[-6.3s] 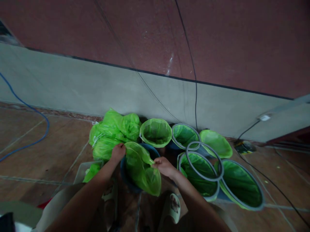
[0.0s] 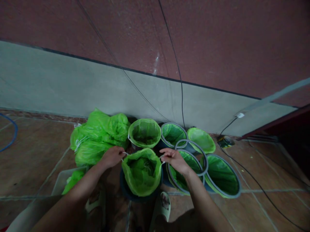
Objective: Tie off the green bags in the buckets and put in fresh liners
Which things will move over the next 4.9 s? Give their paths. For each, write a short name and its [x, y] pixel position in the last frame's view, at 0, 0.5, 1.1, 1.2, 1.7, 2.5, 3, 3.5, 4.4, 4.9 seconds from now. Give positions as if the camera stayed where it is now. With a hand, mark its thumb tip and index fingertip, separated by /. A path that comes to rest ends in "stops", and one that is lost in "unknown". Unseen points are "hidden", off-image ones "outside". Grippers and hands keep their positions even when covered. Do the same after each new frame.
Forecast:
left hand: [125, 153]/[126, 157] [142, 153]/[146, 143] [148, 152]/[144, 160] [148, 153]/[142, 160] [145, 158]/[146, 157] [143, 156]/[141, 158] [138, 145]/[136, 154] [147, 159]/[143, 161] [143, 160]/[144, 160] [142, 159]/[146, 159]
right hand: [162, 159]/[161, 153] [161, 152]/[157, 146] [145, 157]/[144, 154] [144, 157]/[145, 155] [148, 160]/[145, 158] [145, 157]/[143, 161] [155, 153]/[151, 156] [142, 155]/[142, 147] [147, 162]/[144, 164] [143, 163]/[140, 161]

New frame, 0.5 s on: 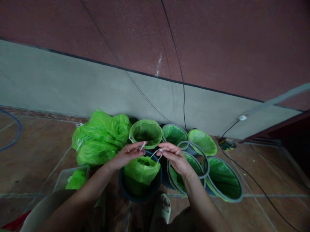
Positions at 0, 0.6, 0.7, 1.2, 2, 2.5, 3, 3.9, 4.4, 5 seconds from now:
left hand: [143, 154]/[147, 144] [149, 154]/[145, 162] [149, 154]/[143, 162] [146, 159]/[147, 159] [143, 157]/[142, 159] [139, 146]/[137, 155] [148, 160]/[144, 162] [144, 162]/[145, 162] [143, 161]/[147, 160] [140, 157]/[142, 160]
right hand: [162, 154]/[158, 147] [146, 158]/[145, 155] [145, 158]/[146, 157] [149, 161]/[146, 159] [146, 158]/[144, 162] [156, 155]/[152, 157] [143, 156]/[143, 148] [147, 164]/[145, 166] [144, 164]/[141, 162] [151, 156]/[149, 157]

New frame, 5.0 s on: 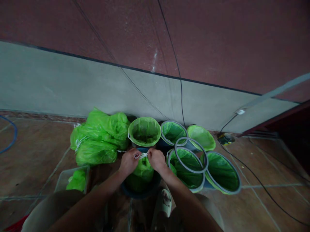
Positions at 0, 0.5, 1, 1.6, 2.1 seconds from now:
green bag with white drawstring: [140, 174] [139, 177] [139, 170] [94, 138] [42, 149]
left hand: [139, 155]/[141, 157] [137, 162]/[140, 161] [140, 158]/[141, 161] [81, 122]/[85, 126] [88, 157]/[89, 152]
right hand: [150, 153]/[148, 155] [149, 171]/[144, 164] [147, 150]/[145, 146] unknown

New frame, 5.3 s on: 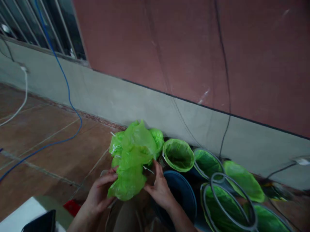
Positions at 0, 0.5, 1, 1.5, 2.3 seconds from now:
green drawstring bin liner: [128, 182] outside hidden hidden outside
loose green bin liner: [138, 142] [149, 155] stops
right hand: [146, 183]/[155, 159] [222, 196]/[216, 189] outside outside outside

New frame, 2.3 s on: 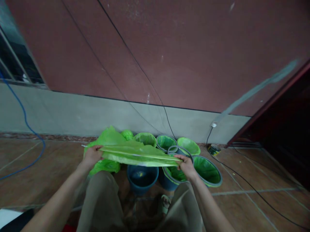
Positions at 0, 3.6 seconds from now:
green drawstring bin liner: [136, 156] [123, 168]
right hand: [176, 159]/[174, 155] [167, 153]/[166, 153]

